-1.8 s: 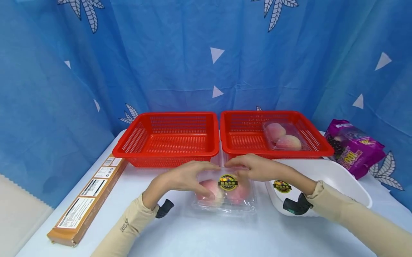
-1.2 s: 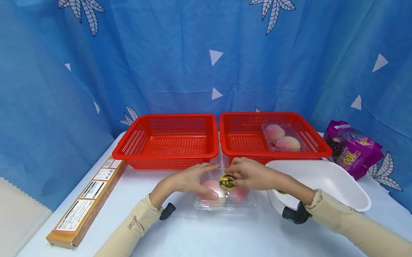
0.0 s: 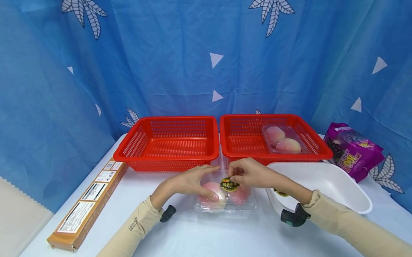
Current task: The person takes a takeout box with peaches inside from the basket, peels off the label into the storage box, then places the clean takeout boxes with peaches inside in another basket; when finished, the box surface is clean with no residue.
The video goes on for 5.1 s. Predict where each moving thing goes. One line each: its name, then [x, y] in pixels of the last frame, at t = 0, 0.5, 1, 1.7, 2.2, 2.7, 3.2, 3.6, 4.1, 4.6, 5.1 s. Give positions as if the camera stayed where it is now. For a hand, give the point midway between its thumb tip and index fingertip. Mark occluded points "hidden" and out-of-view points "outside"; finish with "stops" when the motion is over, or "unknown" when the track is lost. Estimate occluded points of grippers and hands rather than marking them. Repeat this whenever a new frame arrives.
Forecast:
black and yellow oval label: [230, 184] [238, 180] [260, 178] [308, 185] [311, 191] stops
right hand: [230, 183] [241, 177] [265, 176] [311, 184] [310, 190] [313, 190] [314, 190] [313, 190] [313, 189] [302, 182] [257, 175]

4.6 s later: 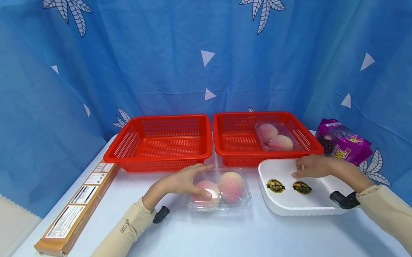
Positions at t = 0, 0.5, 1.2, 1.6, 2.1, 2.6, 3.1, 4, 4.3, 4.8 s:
clear plastic box of peaches: [220, 191] [220, 191] [220, 191] [220, 190] [220, 194] [222, 205] [222, 211] [236, 181] [248, 161] [250, 129]
right hand: [294, 179] [250, 172] [221, 176] [220, 175] [222, 178] [229, 188] [235, 198] [253, 173] [267, 154] [268, 122]

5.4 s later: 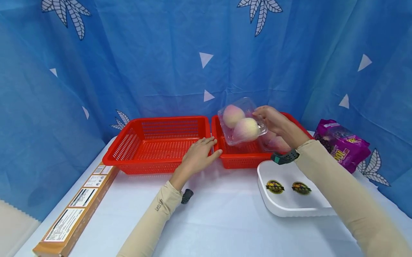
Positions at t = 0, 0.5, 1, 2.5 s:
clear plastic box of peaches: [242, 122] [238, 126] [240, 133] hidden
right hand: [255, 114] [248, 117] [251, 126] unknown

